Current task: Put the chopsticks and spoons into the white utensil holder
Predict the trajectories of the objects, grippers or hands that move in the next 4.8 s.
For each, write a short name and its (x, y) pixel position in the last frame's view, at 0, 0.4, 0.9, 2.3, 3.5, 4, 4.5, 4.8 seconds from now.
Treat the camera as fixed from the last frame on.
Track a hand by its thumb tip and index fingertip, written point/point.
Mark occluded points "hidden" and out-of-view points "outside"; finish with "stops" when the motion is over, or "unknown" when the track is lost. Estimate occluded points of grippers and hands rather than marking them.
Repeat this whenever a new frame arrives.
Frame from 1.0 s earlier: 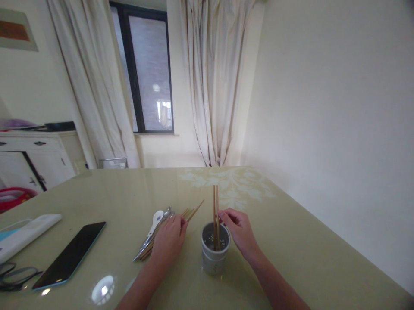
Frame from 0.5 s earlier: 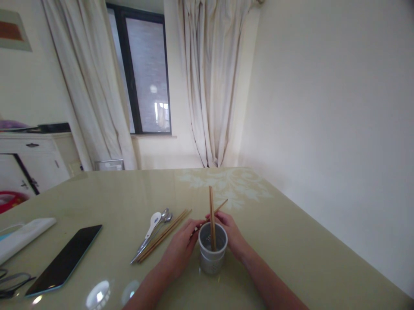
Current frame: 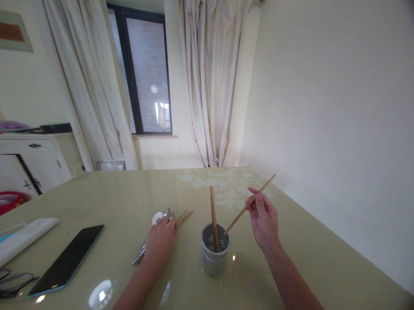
wooden chopstick: (250, 204) (217, 218) (215, 218) hidden hidden hidden hidden hidden
wooden chopstick: hidden (185, 225) (209, 221) (213, 216) hidden hidden hidden hidden
wooden chopstick: hidden hidden hidden (187, 226) (236, 210) (222, 216) (218, 218) (220, 218)
left hand: (173, 227)/(175, 228) (176, 228)/(177, 232) (202, 229)/(209, 226) (182, 230)/(184, 234) (206, 230)/(215, 226) stops
right hand: (257, 195)/(249, 190) (222, 210)/(215, 211) (212, 214)/(209, 221) (217, 212)/(220, 214) (245, 197)/(244, 189) (221, 211)/(217, 200) (211, 219)/(213, 223) (212, 218)/(216, 224)

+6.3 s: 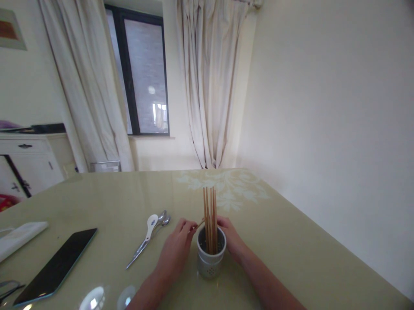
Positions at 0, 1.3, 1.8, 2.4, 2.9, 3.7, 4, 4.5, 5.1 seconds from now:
white ceramic spoon: (151, 225) (153, 228) (179, 222) (231, 213) (216, 242) stops
metal spoon: (146, 239) (146, 239) (146, 239) (146, 239) (146, 239) (166, 217) (188, 222) (220, 218) (213, 217)
long metal spoon: (151, 238) (151, 238) (151, 238) (151, 238) (151, 238) (151, 238) (151, 238) (151, 238) (169, 228)
wooden chopstick: (197, 226) (213, 220) hidden hidden hidden hidden hidden hidden hidden
left hand: (193, 227)/(199, 230) (150, 220)/(149, 223) (175, 216)/(172, 214) (193, 229)/(196, 220) (189, 222)/(193, 218) (164, 218)/(164, 223) (181, 230)/(190, 225) (183, 228)/(188, 217) (163, 230)/(163, 235)
right hand: (206, 220)/(205, 227) (211, 218)/(210, 215) (208, 230)/(208, 219) (232, 209)/(231, 213) (220, 219)/(220, 226) (227, 208)/(223, 217) (224, 235)/(216, 227) (238, 210)/(234, 211) (217, 214)/(217, 208)

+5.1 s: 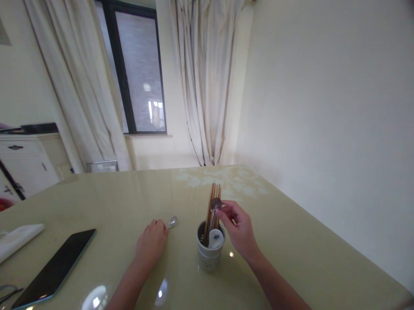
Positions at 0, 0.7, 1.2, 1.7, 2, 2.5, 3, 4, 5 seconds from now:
white utensil holder: (210, 248) (210, 248) (210, 248) (210, 248) (210, 248) (210, 248) (213, 247) (244, 203) (246, 205)
metal spoon: (213, 214) (205, 221) stops
long metal spoon: (169, 226) (210, 233) (242, 218) (248, 216) (247, 215) (225, 221) (254, 186) stops
left hand: (164, 228)/(164, 233) (197, 244)/(209, 236) (191, 224)/(192, 217) (198, 227)/(199, 224) (198, 227)/(200, 224) (198, 227)/(199, 226) (207, 251)/(204, 225) (192, 236)/(192, 230) (201, 259)/(212, 251)
right hand: (218, 210)/(216, 204) (218, 228)/(212, 224) (260, 191)/(257, 193) (276, 192)/(268, 191) (275, 194)/(267, 191) (234, 206)/(225, 196) (232, 213)/(208, 209) (239, 202)/(248, 192) (187, 262)/(183, 237)

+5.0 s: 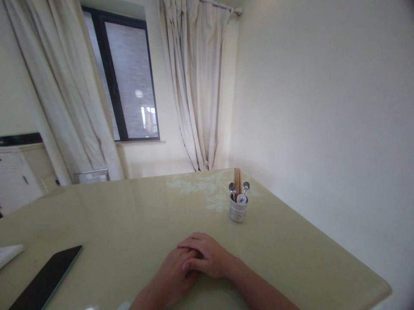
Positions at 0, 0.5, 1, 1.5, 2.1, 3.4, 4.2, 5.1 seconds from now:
white utensil holder: (238, 208) (238, 208) (238, 206) (207, 226) (194, 248) (198, 263) stops
bundle of wooden chopsticks: (237, 183) (237, 183) (237, 183) (237, 183) (237, 183) (237, 183) (197, 208) (152, 259)
left hand: (195, 270)/(206, 260) (199, 266)/(208, 254) (189, 248)/(194, 238) (198, 253)/(195, 224) (205, 270)/(201, 228) (189, 215)/(196, 210) (206, 196)/(206, 198) (172, 217)/(169, 221)
right hand: (180, 275)/(176, 248) (188, 259)/(185, 241) (229, 203)/(245, 194) (198, 231)/(209, 216) (207, 224)/(198, 215) (199, 225)/(197, 229) (196, 230)/(192, 232) (199, 228)/(198, 237)

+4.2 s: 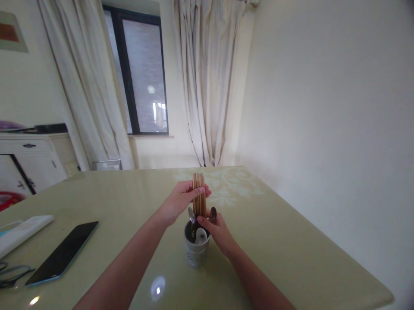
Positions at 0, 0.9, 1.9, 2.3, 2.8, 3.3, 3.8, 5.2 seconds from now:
metal spoon: (192, 219) (192, 219) (192, 219) (192, 219) (196, 216) (156, 205) (152, 228) (152, 213)
long metal spoon: (213, 216) (213, 216) (213, 216) (213, 216) (204, 216) (160, 201) (148, 229) (152, 205)
bundle of wooden chopsticks: (199, 198) (157, 238) (162, 222) stops
left hand: (208, 187)/(208, 190) (177, 205)/(174, 209) (181, 236)/(182, 220) (188, 206)/(193, 201) (208, 208)/(212, 214) (152, 183)/(153, 186) (155, 205)/(151, 205) (163, 207)/(159, 207)
right hand: (197, 218)/(193, 219) (200, 216)/(199, 225) (206, 218)/(196, 219) (206, 216)/(189, 219) (206, 219)/(190, 223) (201, 232)/(189, 225) stops

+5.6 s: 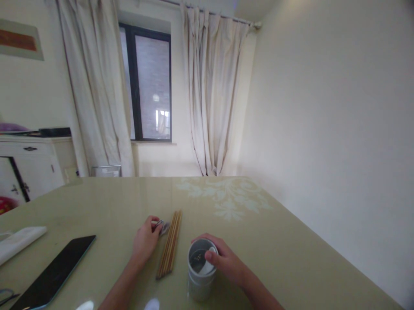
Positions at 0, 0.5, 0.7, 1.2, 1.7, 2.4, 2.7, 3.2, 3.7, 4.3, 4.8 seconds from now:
white utensil holder: (202, 269) (202, 268) (202, 269) (202, 267) (200, 270) (204, 248) stops
white ceramic spoon: (208, 265) (208, 265) (208, 265) (208, 265) (212, 250) (144, 229) (150, 229) (153, 232) (158, 228) stops
metal spoon: (156, 226) (150, 243) (153, 238) (156, 239) (160, 242) (160, 242) (160, 242) (160, 242) hidden hidden hidden
bundle of wooden chopsticks: (169, 245) (169, 245) (169, 245) (169, 245) (169, 245) (169, 245) (169, 245) (169, 245) (173, 236) (173, 232) (177, 227)
left hand: (161, 222)/(160, 222) (155, 233)/(154, 227) (157, 237)/(157, 229) (185, 222)/(186, 222) (203, 234)/(205, 242) (146, 220)/(148, 219) (145, 224)/(149, 221) (153, 230)/(151, 228) (171, 240)/(160, 229) (166, 240)/(168, 225) (168, 239)/(168, 242)
right hand: (207, 254)/(193, 248) (207, 252)/(193, 247) (209, 250)/(194, 246) (218, 237)/(197, 237) (198, 282)/(192, 241) (201, 259)/(200, 232) (201, 259)/(201, 232) (200, 258)/(200, 232) (200, 259)/(200, 232) (203, 266)/(203, 223) (204, 269)/(204, 225)

